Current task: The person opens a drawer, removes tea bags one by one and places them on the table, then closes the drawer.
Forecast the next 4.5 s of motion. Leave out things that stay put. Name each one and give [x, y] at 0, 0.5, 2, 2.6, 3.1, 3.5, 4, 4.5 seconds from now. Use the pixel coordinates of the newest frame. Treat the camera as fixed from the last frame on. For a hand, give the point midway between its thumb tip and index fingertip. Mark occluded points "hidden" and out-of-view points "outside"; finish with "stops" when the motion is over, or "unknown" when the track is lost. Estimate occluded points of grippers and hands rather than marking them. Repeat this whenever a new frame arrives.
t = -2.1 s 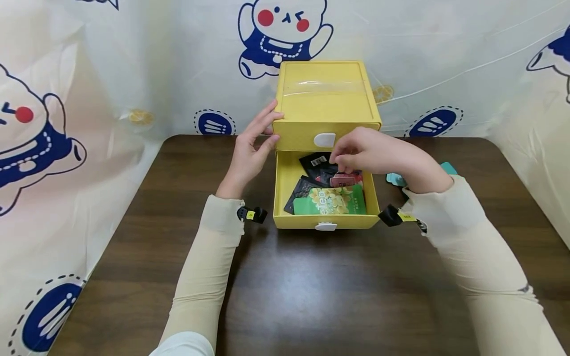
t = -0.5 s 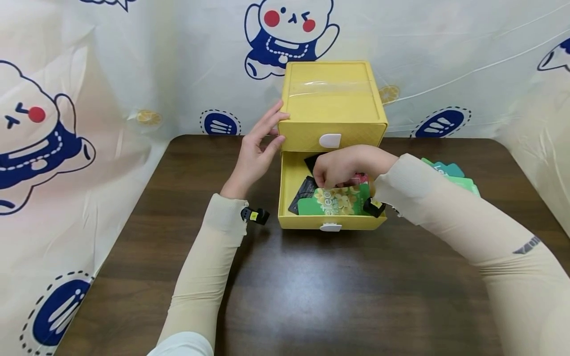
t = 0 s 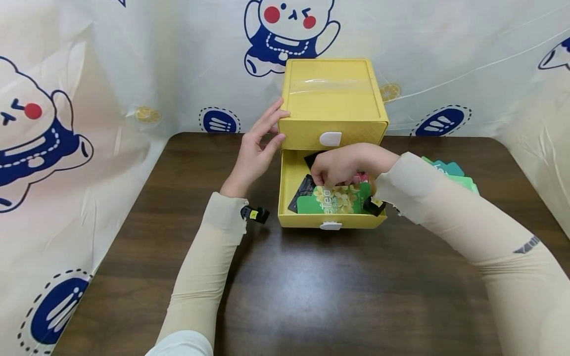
green tea bag with yellow flowers: [334, 200] [335, 195] [389, 176] [421, 188] [427, 197] [424, 200] [412, 232] [412, 232]
right hand: [318, 187] [320, 179] [378, 151] [411, 166] [419, 179] [418, 185] [412, 173] [375, 164]

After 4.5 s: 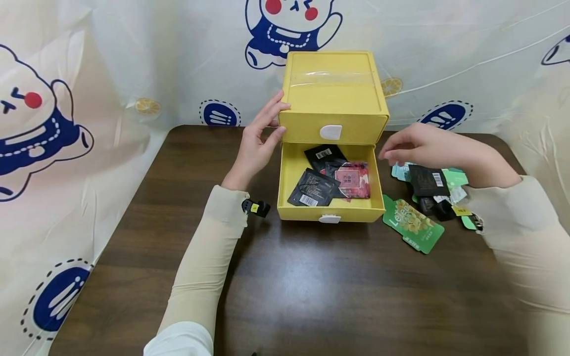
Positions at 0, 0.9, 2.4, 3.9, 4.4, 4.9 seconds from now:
black tea bag with barcode: [313, 189] [313, 189] [326, 191] [339, 164] [366, 149] [401, 139]
right hand: [376, 158] [293, 176] [304, 189] [324, 141] [361, 124] [406, 118]

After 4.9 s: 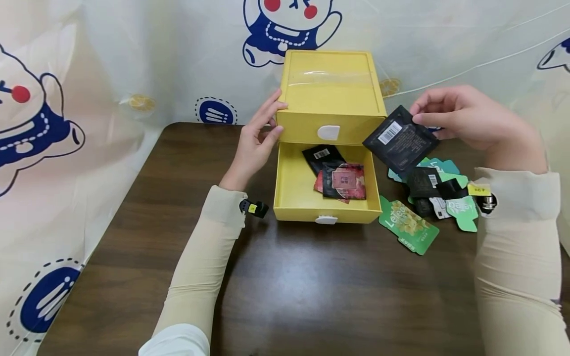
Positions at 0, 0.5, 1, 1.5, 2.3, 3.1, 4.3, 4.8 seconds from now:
black tea bag with barcode: [401, 141] [426, 160] [425, 189] [423, 195] [417, 210] stops
pink and black tea bag: [344, 181] [344, 181] [344, 181] [344, 181] [344, 181] [344, 181] [344, 195] [344, 196]
right hand: [405, 120] [435, 144] [431, 177] [433, 177] [408, 149] [328, 152] [329, 172] [329, 178]

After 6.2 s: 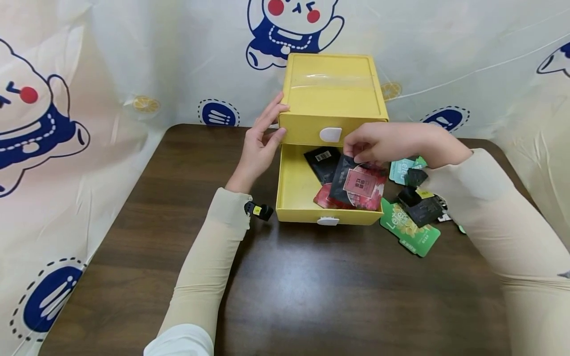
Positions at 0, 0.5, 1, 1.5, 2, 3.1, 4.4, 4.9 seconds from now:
pink and black tea bag: [358, 183] [387, 174] [414, 186] [413, 208] [410, 210] [403, 218] stops
right hand: [347, 162] [382, 153] [409, 166] [414, 190] [411, 193] [372, 157] [318, 175] [314, 180]

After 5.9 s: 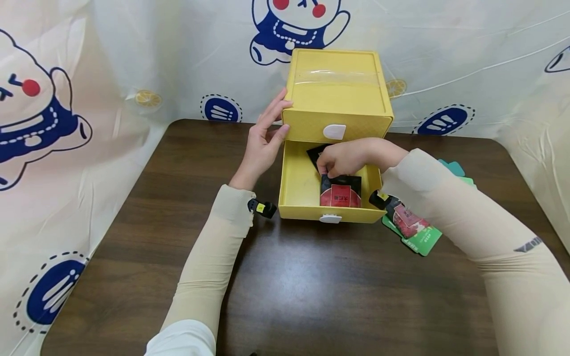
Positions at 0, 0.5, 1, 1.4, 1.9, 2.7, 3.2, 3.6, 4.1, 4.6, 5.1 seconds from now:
red and black tea bag: [340, 193] [340, 191] [347, 184] [368, 179] [407, 183] [438, 210] [447, 217] [445, 218] [442, 233] stops
right hand: [322, 177] [321, 171] [326, 159] [349, 150] [394, 155] [443, 190] [453, 200] [453, 199] [448, 182] [398, 145] [320, 164]

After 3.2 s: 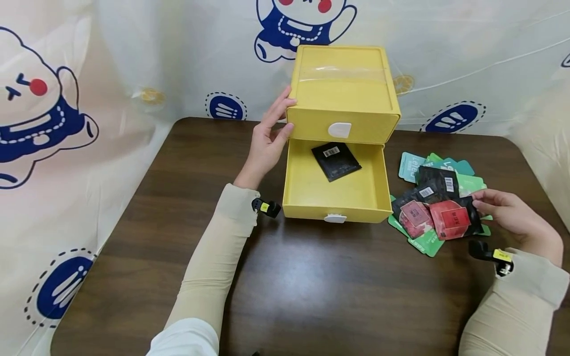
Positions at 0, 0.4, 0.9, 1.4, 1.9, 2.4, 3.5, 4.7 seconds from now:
red and black tea bag: [455, 218] [453, 219] [450, 235] stops
black tea bag with barcode: [336, 161] [336, 161] [336, 161] [336, 161] [336, 161] [331, 165] [339, 187] [338, 183]
right hand: [462, 200] [462, 199] [457, 182] [405, 144] [325, 163] [311, 162] [329, 161] [331, 164]

